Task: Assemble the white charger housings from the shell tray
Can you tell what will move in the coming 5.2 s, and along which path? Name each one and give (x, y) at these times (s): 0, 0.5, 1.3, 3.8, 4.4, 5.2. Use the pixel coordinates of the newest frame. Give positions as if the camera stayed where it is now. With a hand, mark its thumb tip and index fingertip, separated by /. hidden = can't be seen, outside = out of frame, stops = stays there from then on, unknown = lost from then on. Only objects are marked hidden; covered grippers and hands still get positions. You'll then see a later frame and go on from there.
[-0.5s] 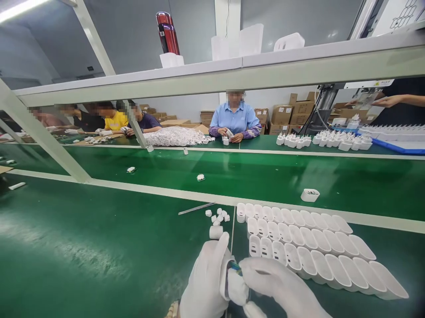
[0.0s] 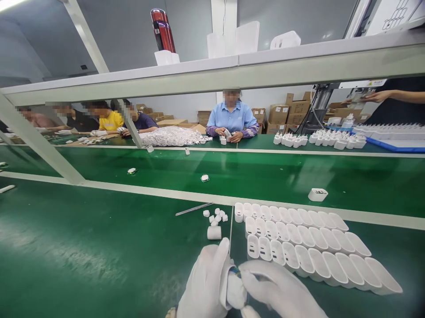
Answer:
white charger housing: (226, 284) (227, 280) (244, 307) hidden outside outside
white charger housing: hidden hidden hidden hidden (280, 228) (288, 234)
circuit board with white pad: hidden (229, 281) (241, 303) hidden hidden hidden
circuit board with white pad: (205, 178) (205, 178) (205, 178) (379, 199) hidden (407, 274)
left hand: (228, 274)/(223, 246) (219, 264)/(227, 238) outside/(238, 238) unknown

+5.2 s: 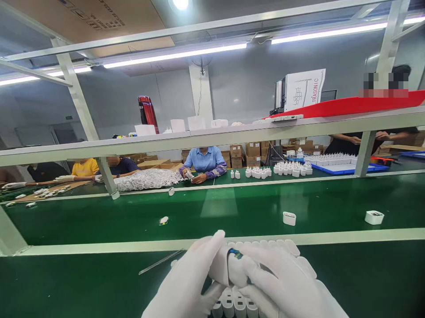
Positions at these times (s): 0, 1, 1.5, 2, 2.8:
white charger housing: (221, 265) (233, 302) (238, 289) hidden hidden
circuit board with white pad: (236, 268) (232, 298) (237, 286) hidden hidden
left hand: (208, 274)/(223, 234) outside/(229, 238) (249, 303)/(247, 243) (230, 257)/(216, 218) (236, 265)/(233, 231)
right hand: (252, 286)/(238, 266) (239, 289)/(235, 309) (239, 285)/(239, 292) unknown

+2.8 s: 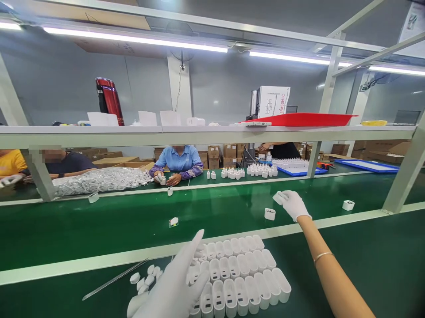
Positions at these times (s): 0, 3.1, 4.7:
white charger housing: hidden (176, 248) (202, 305)
circuit board with white pad: (173, 222) hidden (198, 308)
left hand: (204, 268)/(204, 234) (177, 265)/(181, 266) outside/(219, 315)

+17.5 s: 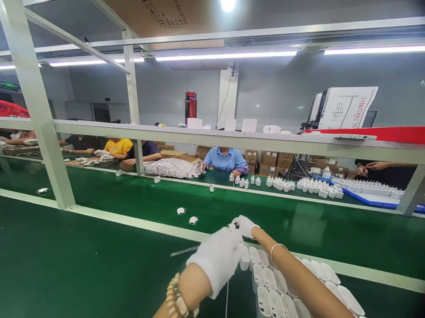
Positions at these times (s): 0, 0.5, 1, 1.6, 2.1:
white charger housing: hidden (252, 249) (283, 273) (280, 280) (282, 280)
circuit board with white pad: hidden (279, 236) (313, 277) (321, 289) (310, 290)
left hand: (246, 246)/(244, 250) (250, 259)/(261, 240) (282, 254)/(286, 266) (282, 258)/(285, 268) (283, 262)/(284, 266)

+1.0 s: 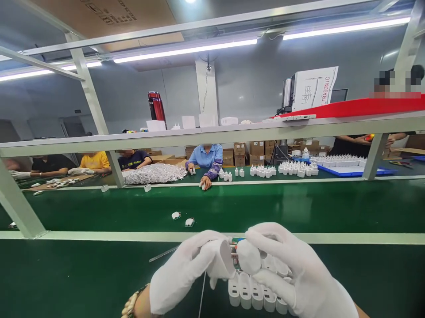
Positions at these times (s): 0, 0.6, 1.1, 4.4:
circuit board with white pad: (246, 256) (243, 266) (241, 269) hidden
circuit board with white pad: (189, 222) (189, 222) (189, 222) (254, 216)
left hand: (219, 241)/(230, 251) (223, 245)/(233, 252) (222, 248)/(231, 251) (217, 254)/(220, 230)
right hand: (259, 263)/(243, 244) (260, 277)/(249, 282) (256, 275)/(249, 287) (250, 228)/(244, 210)

